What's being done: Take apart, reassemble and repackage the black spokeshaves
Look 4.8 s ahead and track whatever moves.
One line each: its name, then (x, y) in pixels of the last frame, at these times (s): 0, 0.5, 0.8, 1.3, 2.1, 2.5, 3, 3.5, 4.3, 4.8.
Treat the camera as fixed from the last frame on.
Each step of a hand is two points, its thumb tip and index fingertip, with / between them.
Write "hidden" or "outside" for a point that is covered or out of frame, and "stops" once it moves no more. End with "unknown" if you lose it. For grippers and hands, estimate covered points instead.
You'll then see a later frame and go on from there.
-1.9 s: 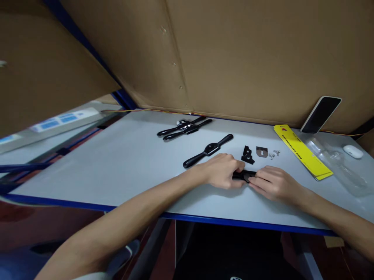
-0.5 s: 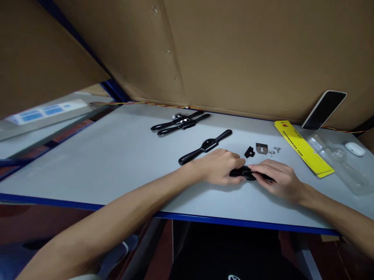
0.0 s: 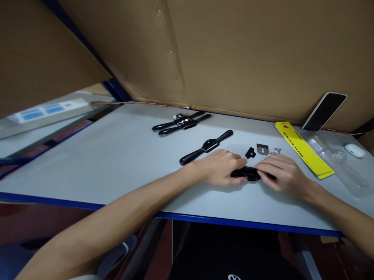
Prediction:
silver thumb screw: (272, 153) (272, 153) (271, 155) (256, 168) (254, 174) (251, 176) (253, 173) stops
left hand: (245, 179)/(236, 174) (246, 179)/(236, 173) (247, 179)/(236, 173) (248, 179)/(237, 174) (248, 181)/(238, 176) (247, 182)/(238, 174) (249, 181)/(239, 171) (249, 175)/(239, 168) (250, 172)/(238, 167) (252, 176)/(236, 168)
right hand: (261, 170)/(254, 171) (274, 155)/(271, 154) (272, 156)/(270, 158) (258, 169)/(253, 171) (257, 173)/(254, 177) (253, 174)/(254, 178) (255, 174)/(259, 179) (259, 170)/(256, 173) (258, 165)/(256, 171) (259, 170)/(255, 174)

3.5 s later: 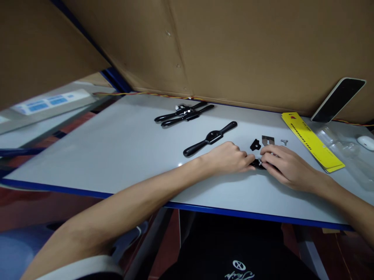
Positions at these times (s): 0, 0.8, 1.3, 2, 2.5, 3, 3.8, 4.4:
left hand: (254, 168)/(243, 160) (255, 164)/(243, 159) (257, 169)/(240, 161) (256, 171)/(243, 161) (255, 167)/(243, 162) (250, 165)/(250, 157) (250, 161)/(243, 163) (255, 176)/(255, 165)
right hand: (264, 163)/(261, 166) (264, 157)/(261, 164) (265, 163)/(260, 167) (263, 164)/(261, 167) (263, 163)/(261, 168) (274, 172)/(279, 172) (266, 173)/(257, 167) (267, 165)/(263, 167)

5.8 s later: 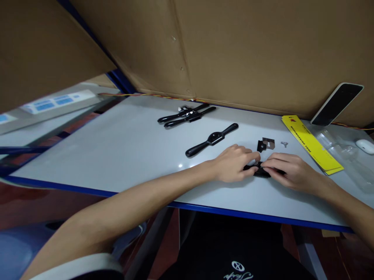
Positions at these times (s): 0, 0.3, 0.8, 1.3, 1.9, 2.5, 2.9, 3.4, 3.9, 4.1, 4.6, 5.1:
right hand: (267, 169)/(260, 171) (263, 169)/(256, 169) (265, 169)/(260, 170) (264, 169)/(259, 171) (263, 171)/(257, 168) (265, 168)/(268, 175) (264, 167)/(260, 166) (265, 168)/(255, 168) (266, 171)/(255, 168) (266, 171)/(258, 168) (264, 166)/(268, 171) (268, 171)/(259, 170)

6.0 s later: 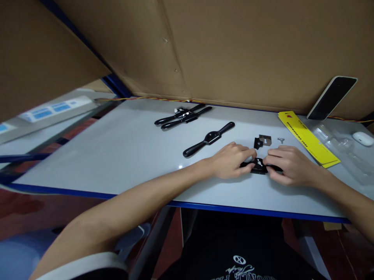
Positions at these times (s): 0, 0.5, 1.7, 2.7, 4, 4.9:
black spokeshave: (259, 166) (259, 166) (258, 167) (259, 166) (256, 158) (257, 159)
black cap iron: (259, 165) (259, 165) (258, 165) (259, 164) (256, 157) (257, 158)
left hand: (253, 165)/(252, 162) (253, 165)/(253, 162) (253, 165)/(252, 162) (252, 170)/(254, 161) (251, 161)/(254, 153) (251, 159)/(254, 152)
right hand: (269, 167)/(265, 169) (268, 165)/(261, 165) (259, 164)/(261, 162) (267, 159)/(262, 162) (258, 161)/(261, 154) (263, 162)/(260, 157)

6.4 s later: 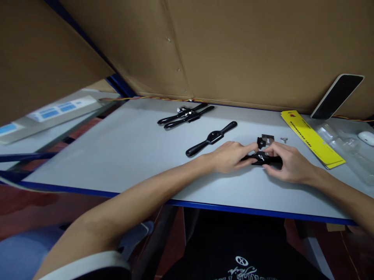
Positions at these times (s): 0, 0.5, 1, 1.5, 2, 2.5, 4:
left hand: (255, 160)/(256, 155) (256, 160)/(257, 155) (254, 158)/(254, 156) (254, 158)/(256, 155) (254, 162)/(257, 152) (257, 157)/(256, 153) (256, 161)/(249, 166)
right hand: (265, 164)/(265, 156) (265, 161)/(266, 157) (264, 163)/(254, 154) (259, 159)/(261, 157) (260, 156)/(265, 156) (262, 155)/(263, 146) (263, 157)/(270, 159)

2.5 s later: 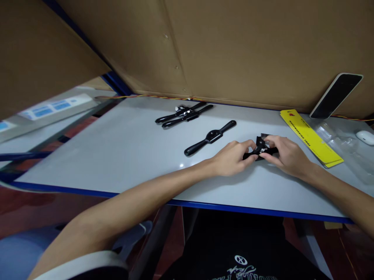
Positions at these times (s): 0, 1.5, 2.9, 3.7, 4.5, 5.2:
black spokeshave: (258, 154) (262, 159) (197, 119) stops
black spokeshave: (214, 136) (214, 136) (214, 136) (215, 136) (232, 145) (234, 144)
black cap iron: (258, 152) (262, 157) (196, 118) stops
silver thumb screw: (258, 151) hidden hidden hidden (195, 117) (195, 117)
slotted steel blade: (266, 137) (266, 137) (268, 139) (268, 147) (267, 148) (264, 149)
left hand: (256, 156)/(256, 153) (256, 160)/(249, 165) (191, 117)/(177, 120) (217, 131)/(208, 136) (236, 141)/(224, 146) (233, 136)/(225, 144)
right hand: (261, 154)/(263, 146) (262, 156)/(270, 159) (273, 143)/(267, 138) (272, 152)/(269, 158) (270, 157)/(263, 159) (277, 155)/(264, 155)

